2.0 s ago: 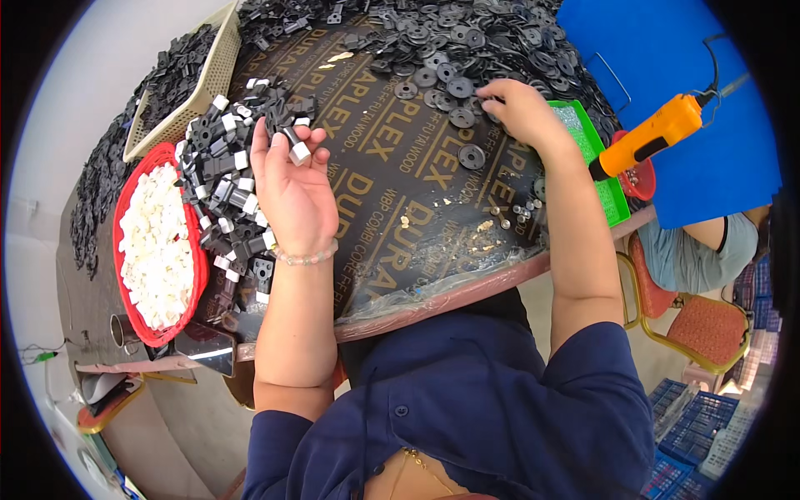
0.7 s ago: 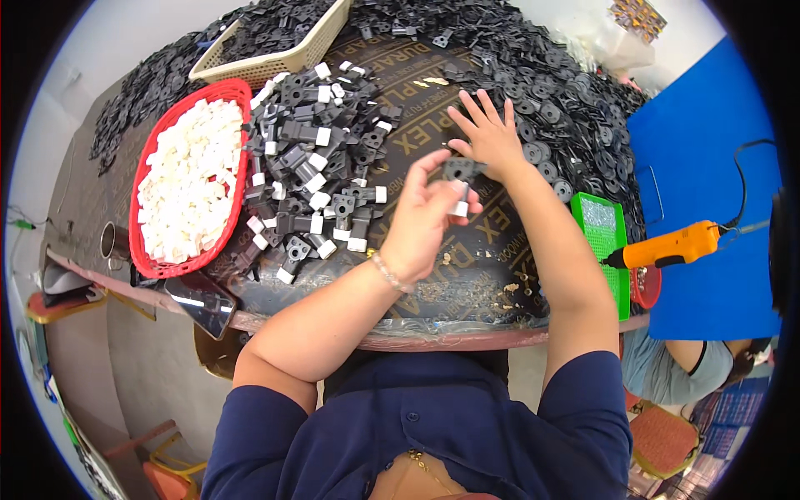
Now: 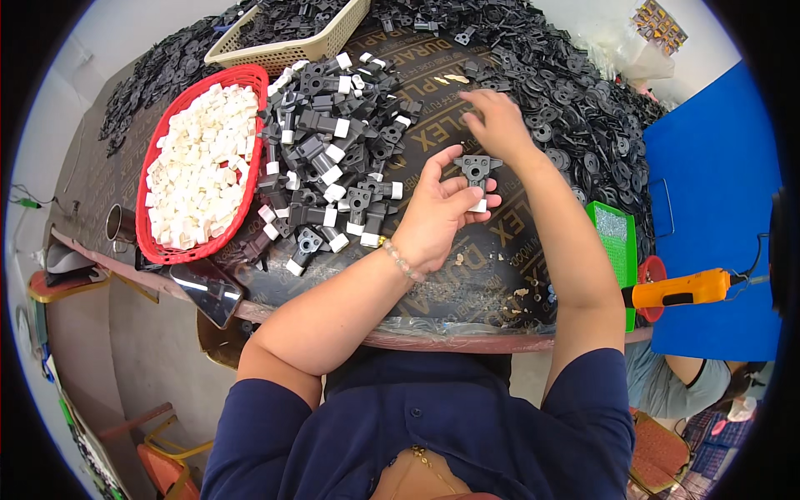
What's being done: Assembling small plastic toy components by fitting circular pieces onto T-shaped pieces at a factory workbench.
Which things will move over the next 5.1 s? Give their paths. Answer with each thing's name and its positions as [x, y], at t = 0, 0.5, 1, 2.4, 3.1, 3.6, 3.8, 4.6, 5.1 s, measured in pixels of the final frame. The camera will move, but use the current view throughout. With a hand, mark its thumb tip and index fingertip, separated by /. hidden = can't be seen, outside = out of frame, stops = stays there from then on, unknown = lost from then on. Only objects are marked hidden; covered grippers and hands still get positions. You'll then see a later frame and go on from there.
black T-shaped piece with white tip: [476, 177] [481, 184] [472, 179] [490, 204] [486, 198] [490, 200] [491, 201] [496, 207] [497, 213]
black T-shaped piece with white tip: hidden [423, 117] [497, 233] [504, 232] stops
small metal bushing: hidden hidden hidden hidden hidden hidden hidden [543, 253] [508, 207]
left hand: [480, 190]/[461, 152] [479, 194]/[470, 160] [470, 186]/[461, 156] [482, 211]/[486, 179] [482, 205]/[485, 172] [485, 207]/[488, 174] [485, 206]/[489, 177] [491, 215]/[494, 183] [496, 223]/[499, 191]
right hand: [467, 119]/[462, 95] [428, 125]/[429, 111] [490, 219]/[491, 201] [555, 327]/[558, 310] [551, 288]/[553, 282] [550, 280]/[553, 277] [550, 275]/[552, 273] [550, 258]/[548, 257] [521, 206]/[523, 204]

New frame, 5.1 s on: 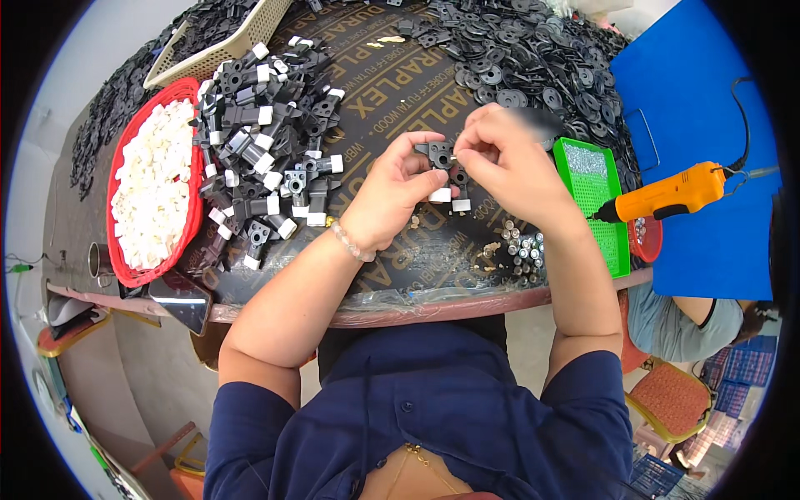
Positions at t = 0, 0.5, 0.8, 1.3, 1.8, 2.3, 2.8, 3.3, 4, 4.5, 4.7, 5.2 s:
black T-shaped piece with white tip: [440, 165] [418, 158] [411, 150] [401, 134] [395, 135] [417, 85] [412, 85] stops
black T-shaped piece with white tip: hidden hidden hidden hidden hidden hidden [339, 110] [414, 133] [440, 172] [437, 179] [418, 161] [409, 159]
black plastic disc: hidden [501, 137] [489, 138] [433, 99] [386, 119] [414, 73] [410, 74] stops
small metal bushing: [452, 156] [431, 143] [419, 136] [401, 126] hidden hidden hidden hidden hidden hidden hidden hidden
small metal bushing: hidden hidden hidden hidden hidden hidden hidden hidden [485, 242] [438, 171] hidden hidden
left hand: [445, 176]/[444, 142] [423, 149]/[425, 140] [415, 142]/[417, 129] [380, 125]/[394, 113] [374, 123]/[387, 112] [367, 120]/[380, 116] [379, 134]/[387, 132] [392, 130]/[398, 116] [418, 151]/[430, 143] [427, 158]/[440, 154] [420, 149]/[420, 139] [415, 151]/[411, 135]
right hand: [467, 152]/[470, 150] [518, 117]/[518, 109] [488, 153]/[493, 139] [432, 118]/[435, 87] [391, 141]/[391, 104] [414, 83]/[416, 61] [358, 108]/[339, 95] [500, 190]/[503, 181] [493, 243]/[493, 242] [471, 149]/[466, 137] [514, 99]/[516, 89] [491, 103]/[494, 112]

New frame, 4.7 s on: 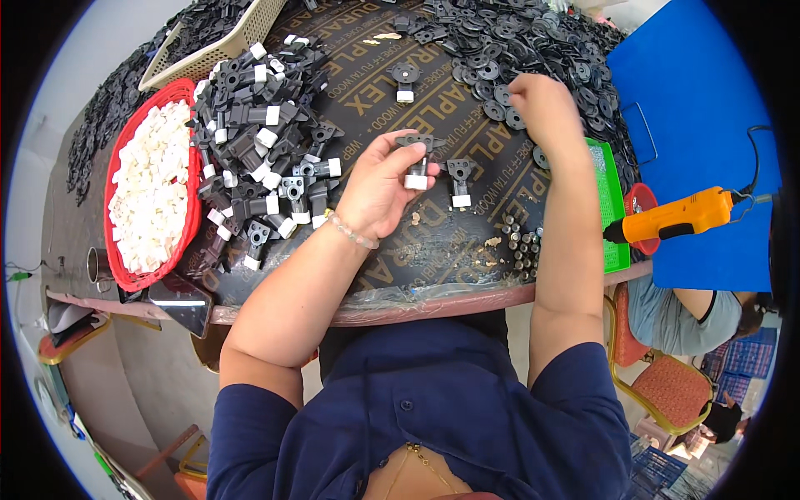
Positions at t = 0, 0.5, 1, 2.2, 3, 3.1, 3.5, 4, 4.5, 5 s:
black T-shaped piece with white tip: [416, 159] [407, 158] [412, 148] [451, 91] [438, 90] stops
black T-shaped piece with white tip: hidden hidden hidden hidden [383, 119] [413, 125] [434, 156] [450, 177] [449, 181] [420, 162]
black plastic disc: [508, 95] [491, 96] [418, 133] [448, 80] [440, 80] stops
small metal bushing: hidden hidden hidden hidden hidden hidden [508, 221] [498, 192] [451, 174] [436, 161]
left hand: [418, 147]/[417, 137] [413, 149]/[408, 134] [395, 136]/[405, 120] [399, 137]/[399, 121] [392, 132]/[367, 92] [389, 131]/[347, 87] [424, 154]/[427, 132] [441, 174]/[436, 151] [443, 175]/[451, 157] [422, 153]/[425, 139]
right hand: [511, 95]/[513, 85] [488, 100]/[491, 108] [423, 151]/[422, 116] [442, 88]/[448, 61] [411, 112]/[417, 103] [442, 122]/[441, 110] [515, 222]/[515, 215] [504, 193]/[503, 192] [493, 144]/[491, 136] [549, 152]/[544, 151]

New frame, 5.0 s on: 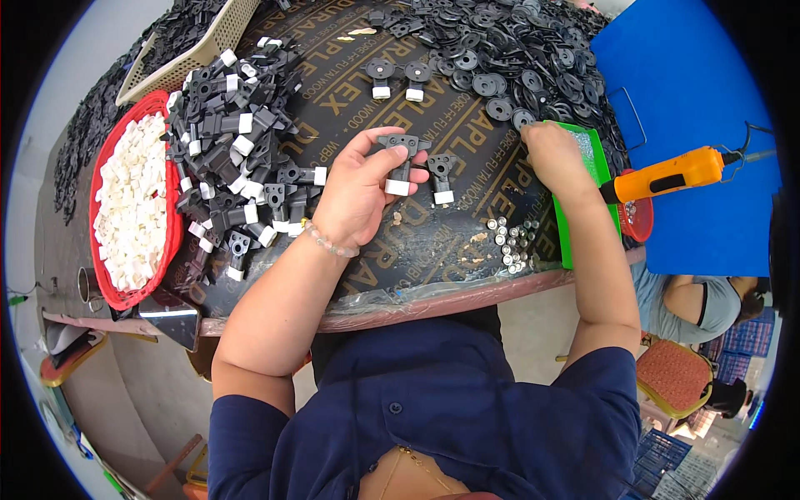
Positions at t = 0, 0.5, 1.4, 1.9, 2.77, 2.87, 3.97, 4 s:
black T-shaped piece with white tip: [400, 159] [402, 151] [405, 146] [401, 149] [401, 46] stops
black plastic disc: [525, 147] [478, 139] [409, 130] [396, 137] [398, 37] [398, 37] [398, 44] [398, 44]
small metal bushing: [417, 157] [402, 145] hidden hidden hidden hidden hidden hidden
left hand: [401, 149]/[405, 134] [384, 141]/[398, 128] [384, 137]/[393, 122] [365, 130]/[393, 120] [366, 128]/[385, 121] [396, 142]/[413, 134] [403, 152]/[401, 129] [403, 152]/[403, 129]
right hand: [535, 141]/[530, 141] [502, 144]/[491, 135] [397, 143]/[412, 110] [383, 152]/[407, 116] [397, 47]/[394, 25] [372, 63]/[370, 43] [509, 221]/[508, 215] [510, 224]/[509, 218]

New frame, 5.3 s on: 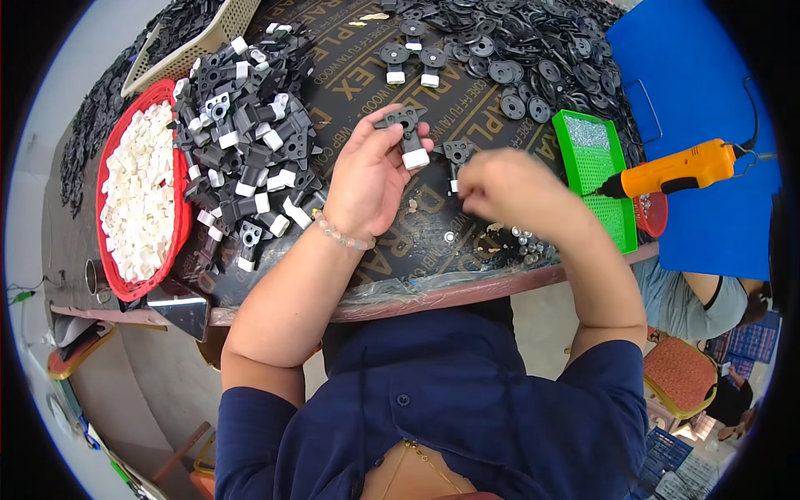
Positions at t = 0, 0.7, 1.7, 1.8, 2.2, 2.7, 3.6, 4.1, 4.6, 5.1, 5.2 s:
black T-shaped piece with white tip: [406, 132] [430, 149] [416, 147] [415, 147] [415, 142] [416, 147] [463, 78] stops
black plastic disc: [434, 57] [434, 57] [434, 57] [434, 57] [434, 57] [434, 57] [434, 57] [406, 104] [405, 114] [434, 54] [434, 54]
black plastic disc: [512, 106] [512, 106] [488, 117] [480, 120] [487, 109] [415, 131] [464, 62] hidden hidden hidden hidden
small metal bushing: [449, 236] [454, 148] hidden hidden hidden hidden hidden hidden hidden hidden hidden
left hand: [394, 127]/[404, 110] [418, 142]/[431, 122] [416, 138]/[420, 119] [417, 137]/[421, 118] [417, 132]/[421, 115] [374, 108]/[418, 107] [444, 146]/[469, 146] [461, 162]/[483, 168] [471, 169]/[488, 176] stops
right hand: [474, 203]/[474, 196] [467, 165]/[468, 159] [493, 126]/[480, 112] [492, 128]/[477, 113] [482, 117]/[485, 91] [426, 152]/[403, 112] [461, 62]/[457, 43] [416, 121]/[415, 104] [421, 129]/[411, 105] [437, 65]/[447, 43] [436, 65]/[447, 43]

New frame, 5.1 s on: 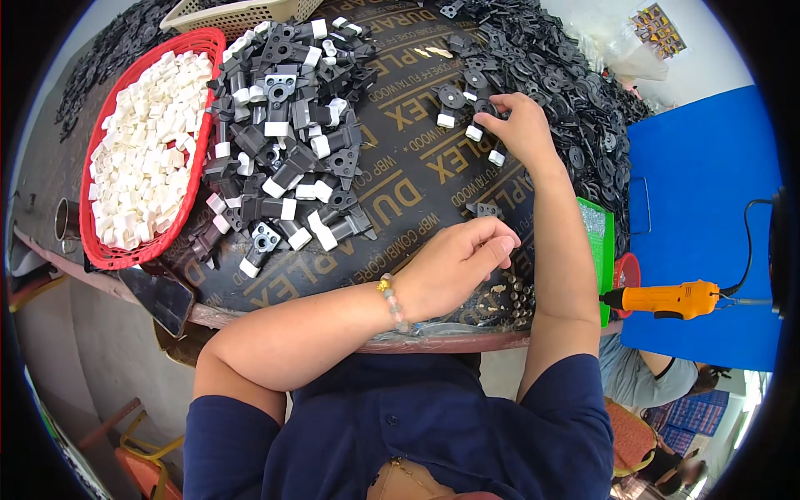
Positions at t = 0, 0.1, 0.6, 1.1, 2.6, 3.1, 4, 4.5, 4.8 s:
black T-shaped piece with white tip: hidden hidden hidden hidden [509, 221] [477, 201] [482, 226] [485, 236] [464, 226]
small metal bushing: hidden hidden hidden hidden hidden [515, 269] [524, 263] [489, 230] hidden
left hand: [510, 242]/[515, 249] [510, 243]/[515, 250] [509, 242]/[515, 249] [510, 243]/[514, 250] [492, 226]/[501, 204] [469, 208]/[477, 173] [482, 236]/[482, 197] [486, 247]/[493, 210] [480, 219]/[477, 201]
right hand: [481, 120]/[495, 101] [480, 120]/[495, 101] [488, 122]/[487, 96] [491, 124]/[489, 100] [528, 239]/[529, 231] [518, 275]/[521, 268] [526, 265]/[529, 257] [516, 221]/[515, 207] [552, 186]/[558, 179]

